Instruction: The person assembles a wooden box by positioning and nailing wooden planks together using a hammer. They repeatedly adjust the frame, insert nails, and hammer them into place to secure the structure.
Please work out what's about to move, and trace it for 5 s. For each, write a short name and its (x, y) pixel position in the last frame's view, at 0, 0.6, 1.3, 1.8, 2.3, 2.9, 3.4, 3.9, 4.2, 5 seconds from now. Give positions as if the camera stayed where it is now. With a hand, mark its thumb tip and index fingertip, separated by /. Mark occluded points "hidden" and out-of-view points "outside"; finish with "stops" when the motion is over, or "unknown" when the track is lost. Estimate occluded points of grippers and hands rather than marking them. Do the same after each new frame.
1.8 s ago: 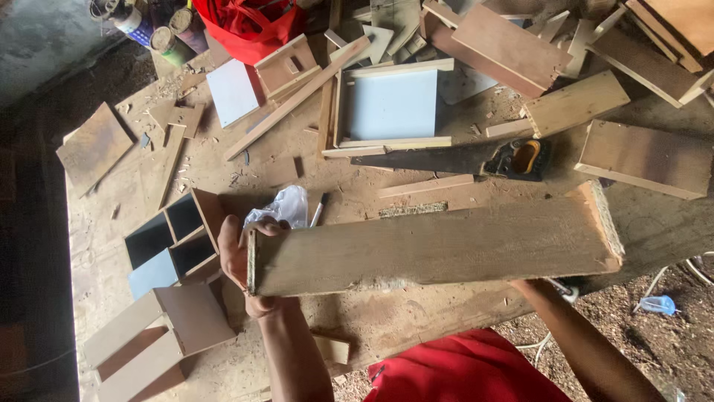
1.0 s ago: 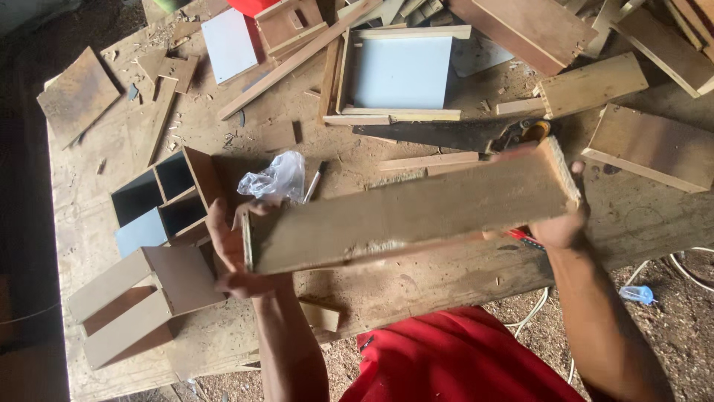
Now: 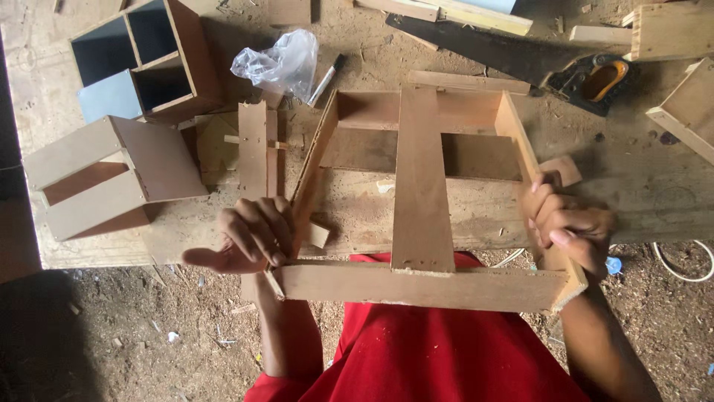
wooden box frame with cross slats: (422, 195) (403, 151) (417, 124) (416, 123) (423, 119) (420, 125) (422, 126) (406, 129) (398, 132) (406, 146)
red claw hammer with flag-pattern handle: (541, 204) (541, 204) (525, 173) (401, 214) (386, 216) (382, 222) (389, 222) (430, 173) (489, 171) (510, 185)
left hand: (177, 264)/(256, 261) (274, 231)/(306, 206) (330, 197)/(349, 191) (336, 203)/(357, 198) (338, 199)/(357, 190) (339, 201)/(357, 194) (342, 199)/(355, 197) (347, 190)/(333, 191) (346, 195)/(320, 188) (415, 177)/(374, 145)
right hand: (556, 239)/(550, 245) (491, 211)/(494, 220) (530, 186)/(539, 172) (409, 216)/(412, 204) (388, 220)/(393, 212) (383, 218)/(393, 211) (389, 221)/(395, 213) (423, 176)/(437, 180) (477, 163)/(487, 178) (492, 174)/(507, 177)

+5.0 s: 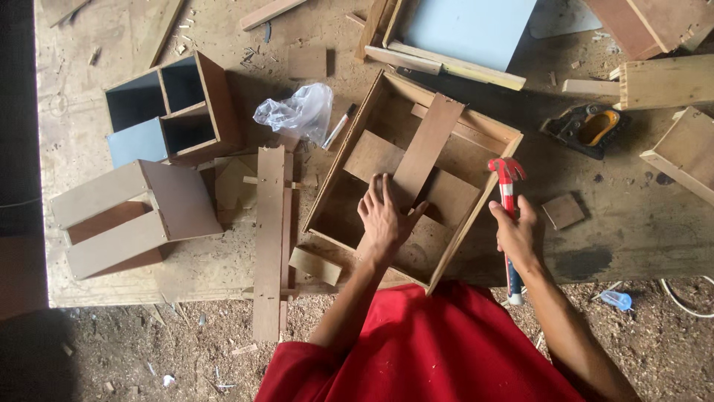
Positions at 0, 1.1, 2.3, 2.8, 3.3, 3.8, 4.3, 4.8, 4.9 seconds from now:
wooden box frame with cross slats: (411, 176) (406, 187) (421, 212) (424, 213) (405, 210) (421, 222) (495, 206) (468, 180) (469, 176)
red claw hammer with flag-pattern handle: (509, 214) (535, 253) (529, 246) (529, 243) (518, 234) (498, 234) (500, 257) (503, 287) (509, 274)
left hand: (419, 205)/(381, 175) (395, 214)/(399, 178) (383, 199)/(379, 186) (335, 218)/(322, 212) (328, 225)/(316, 190) (390, 267)/(370, 194) (449, 241)/(416, 145) (413, 90)/(419, 32) (410, 83)/(415, 22)
right hand: (491, 203)/(505, 207) (511, 245)/(527, 251) (507, 239)/(523, 244) (506, 234)/(524, 239) (492, 232)/(511, 233) (478, 234)/(487, 234) (476, 235)/(476, 233) (495, 239)/(493, 240) (499, 236)/(496, 240)

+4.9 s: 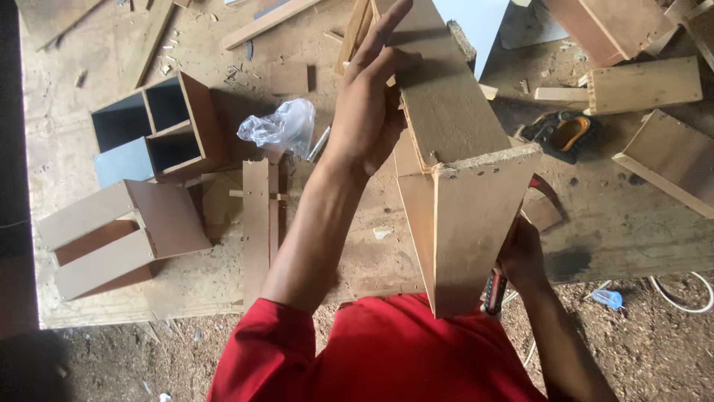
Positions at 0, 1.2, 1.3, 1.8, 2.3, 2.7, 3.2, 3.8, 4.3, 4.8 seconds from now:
wooden box frame with cross slats: (463, 156) (467, 155) (462, 158) (437, 164) (431, 157) (416, 156) (409, 172) (417, 181) (414, 209) (391, 186)
red claw hammer with flag-pattern handle: (504, 259) (528, 192) (525, 195) (520, 200) (511, 208) (505, 231) (550, 245) (540, 220) (508, 222) (486, 195)
left hand: (403, 56)/outside (370, 252)/(372, 250) (368, 251)/(370, 249) (328, 228)/(340, 218) (382, 259)/(348, 179) (344, 227)/(330, 166) (314, 240)/(303, 206) (328, 248)/(319, 219) (344, 263)/(335, 240) (333, 230)/(323, 227)
right hand: (494, 222)/(491, 227) (535, 177)/(524, 180) (526, 175)/(522, 179) (510, 178)/(515, 186) (495, 185)/(484, 184) (495, 200)/(485, 198) (570, 209)/(542, 205) (534, 199)/(530, 192) (497, 197)/(503, 209) (472, 173)/(475, 177)

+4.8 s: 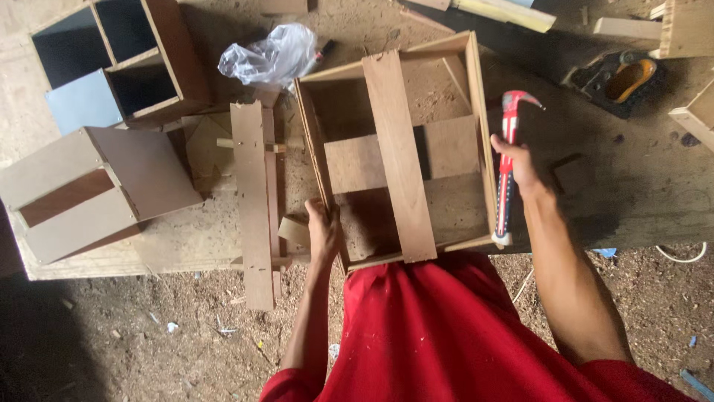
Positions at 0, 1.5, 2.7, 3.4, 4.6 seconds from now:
wooden box frame with cross slats: (398, 154) (410, 170) (414, 168) (414, 165) (419, 173)
red claw hammer with flag-pattern handle: (508, 165) (511, 192) stops
left hand: (334, 206)/(322, 200) (415, 108)/(397, 73) (398, 100)/(387, 78) (394, 99)/(389, 72) (303, 113)/(293, 113)
right hand: (495, 139)/(496, 143) (498, 169)/(504, 185) (502, 168)/(508, 186) stops

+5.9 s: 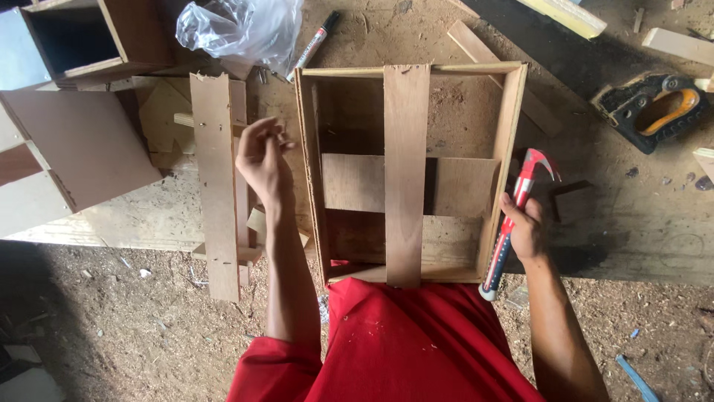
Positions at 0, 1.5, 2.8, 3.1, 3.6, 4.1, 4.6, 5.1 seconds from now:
red claw hammer with flag-pattern handle: (512, 219) (552, 189) (438, 110) (432, 113) (445, 111) (449, 104) (445, 114) (442, 119)
small metal nail: (276, 130) (407, 71) (393, 66) (388, 65) (395, 67) (396, 69) (396, 69) hidden
left hand: (278, 130)/(279, 116) (400, 75)/(401, 64) (391, 77)/(390, 65) (392, 75)/(389, 67) (392, 77)/(387, 62) (387, 76)/(359, 53) (386, 77)/(360, 55) (403, 100)/(359, 56)
right hand: (506, 196)/(509, 215) (540, 170)/(535, 177) (411, 107)/(427, 103) (413, 109)/(429, 109) (424, 111)/(436, 109) (437, 106)/(453, 111) (426, 122)/(438, 110) (426, 119)/(437, 104)

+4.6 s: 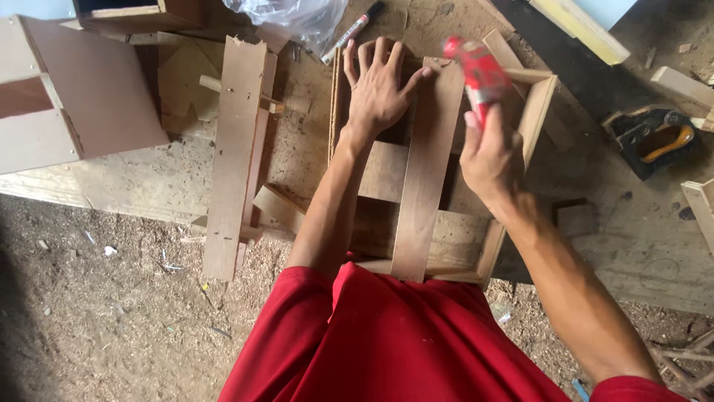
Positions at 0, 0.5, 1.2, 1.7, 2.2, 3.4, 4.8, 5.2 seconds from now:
wooden box frame with cross slats: (430, 173) (427, 177) (428, 174) (424, 175) (433, 175) (496, 229) (518, 208) (507, 213)
red claw hammer with flag-pattern handle: (483, 112) (477, 117) (481, 96) (466, 102) (552, 144) outside (687, 216) (696, 232)
left hand: (425, 74)/(399, 51) (437, 98)/(396, 52) (440, 96)/(399, 52) (433, 83)/(397, 49) (440, 52)/(413, 63) (398, 156)/(400, 139) (414, 259)/(434, 276) (430, 278)/(488, 302)
right hand: (465, 116)/(476, 108) (462, 116)/(473, 104) (473, 102)/(483, 88) (460, 104)/(471, 101) (518, 138)/(544, 148) (652, 226)/(693, 254) (621, 243)/(648, 206) (619, 263)/(653, 204)

